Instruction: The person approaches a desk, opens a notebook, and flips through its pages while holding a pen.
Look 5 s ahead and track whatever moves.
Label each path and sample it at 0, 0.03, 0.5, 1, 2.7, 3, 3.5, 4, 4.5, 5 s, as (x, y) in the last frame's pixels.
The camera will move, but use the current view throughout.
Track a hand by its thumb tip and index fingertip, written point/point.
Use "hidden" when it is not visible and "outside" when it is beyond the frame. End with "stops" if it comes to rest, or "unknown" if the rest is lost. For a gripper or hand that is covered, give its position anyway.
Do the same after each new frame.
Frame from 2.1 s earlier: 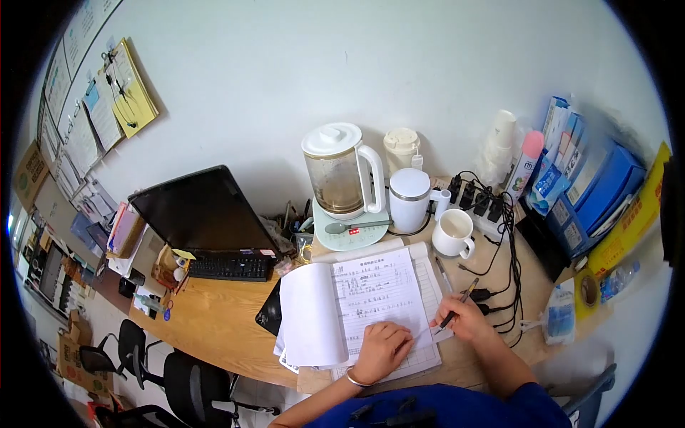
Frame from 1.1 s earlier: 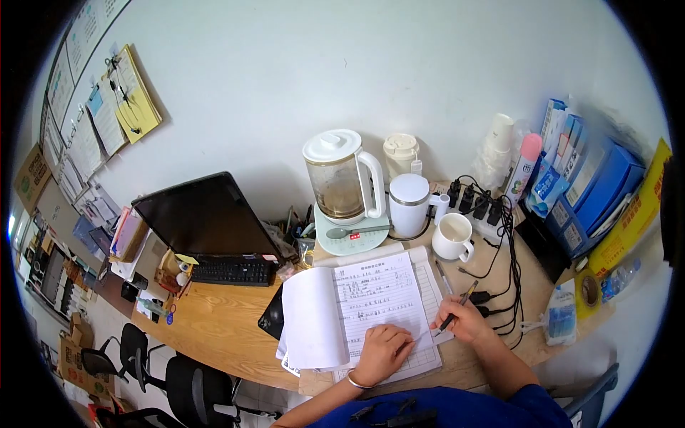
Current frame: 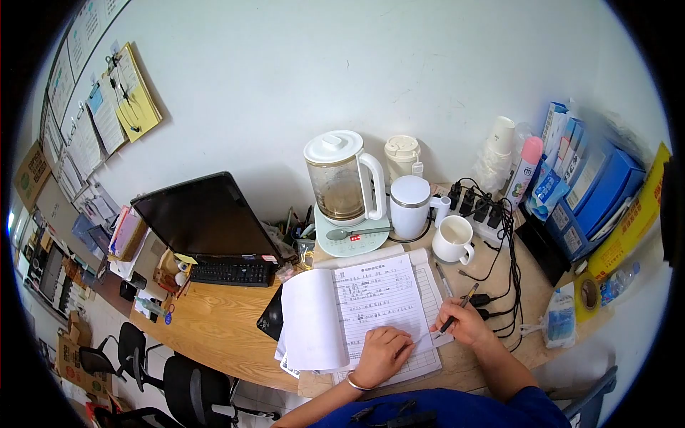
right hand: (445, 305)/(448, 315) (445, 305)/(448, 315) (444, 306)/(447, 314) (444, 306)/(448, 315) (444, 306)/(448, 315) (444, 306)/(447, 314) (445, 305)/(447, 315) (452, 296)/(450, 314) (454, 292)/(436, 296) (450, 295)/(435, 300)

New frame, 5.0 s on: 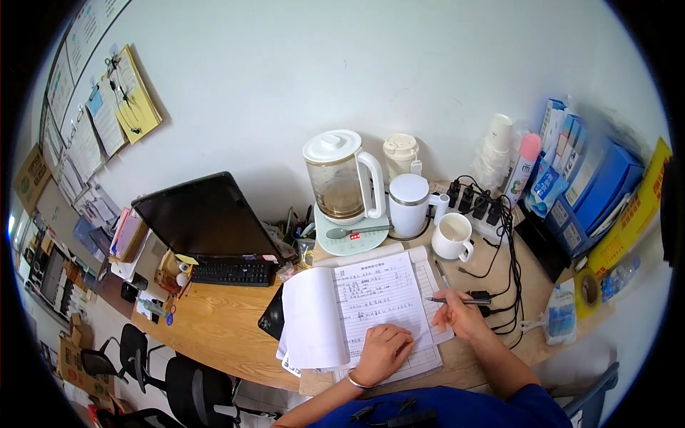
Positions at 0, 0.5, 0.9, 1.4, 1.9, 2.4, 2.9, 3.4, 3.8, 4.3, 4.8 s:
right hand: (450, 292)/(435, 297) (441, 305)/(432, 303) stops

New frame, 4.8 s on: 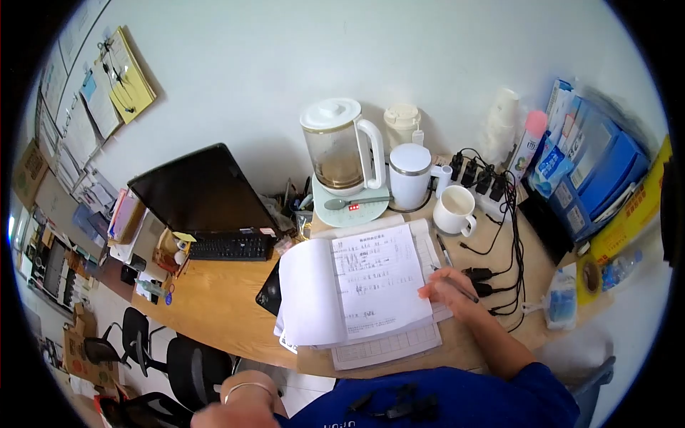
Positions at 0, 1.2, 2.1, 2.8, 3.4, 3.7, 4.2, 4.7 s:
black gel pen: (454, 284) (459, 285) (448, 297) stops
left hand: outside (397, 334)/(396, 312) (282, 330)/(279, 318) (276, 326)/(276, 321) (267, 329)/(273, 321) stops
right hand: (438, 283)/(431, 279) (444, 283)/(434, 281) (430, 301)/(422, 295) stops

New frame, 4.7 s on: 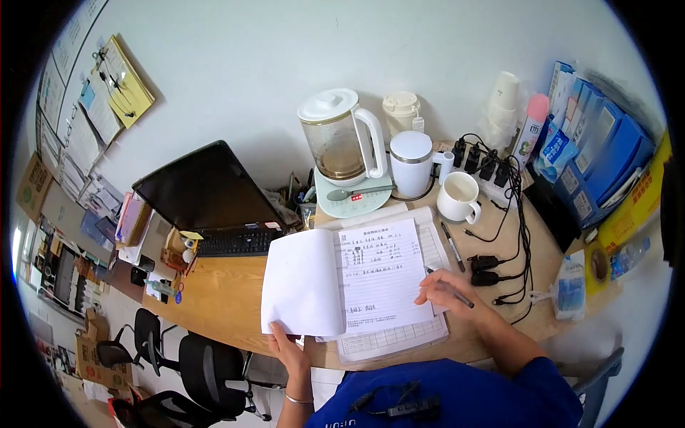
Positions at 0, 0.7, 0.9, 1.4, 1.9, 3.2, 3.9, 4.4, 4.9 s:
white lined notebook: (346, 279) (349, 281) (347, 281) (352, 278) (352, 279) (352, 285) (351, 286) (352, 289) (369, 279)
black gel pen: (451, 288) (450, 288) (453, 282) (454, 281) (449, 283) (454, 281) (455, 279) (439, 298) (446, 291)
left hand: (271, 323)/(277, 314) (279, 325)/(276, 314) (342, 345)/(321, 319) (299, 314)/(282, 306) (273, 289)/(292, 289) (273, 288)/(296, 279) (271, 291)/(296, 280) (284, 284)/(313, 274) (312, 273)/(337, 267)
right hand: (431, 294)/(423, 287) (431, 295)/(423, 288) (435, 285)/(428, 272) (436, 282)/(437, 259) (428, 287)/(432, 263) (434, 281)/(439, 261) (435, 280)/(439, 261) (419, 297)/(419, 280) (423, 288)/(425, 274)

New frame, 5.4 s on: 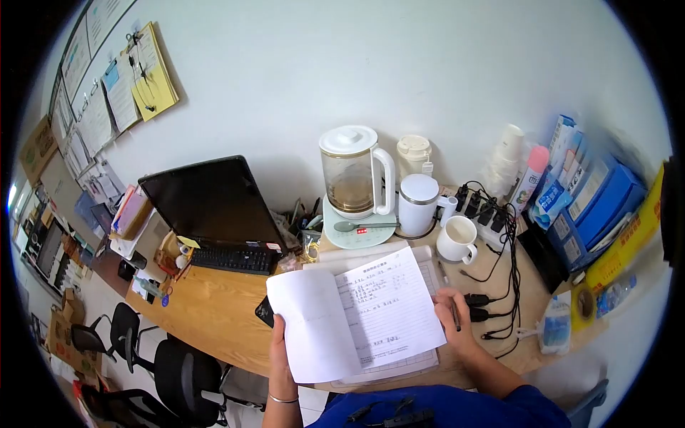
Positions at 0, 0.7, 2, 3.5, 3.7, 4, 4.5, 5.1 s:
right hand: (438, 306)/(439, 293) (429, 314)/(437, 296) stops

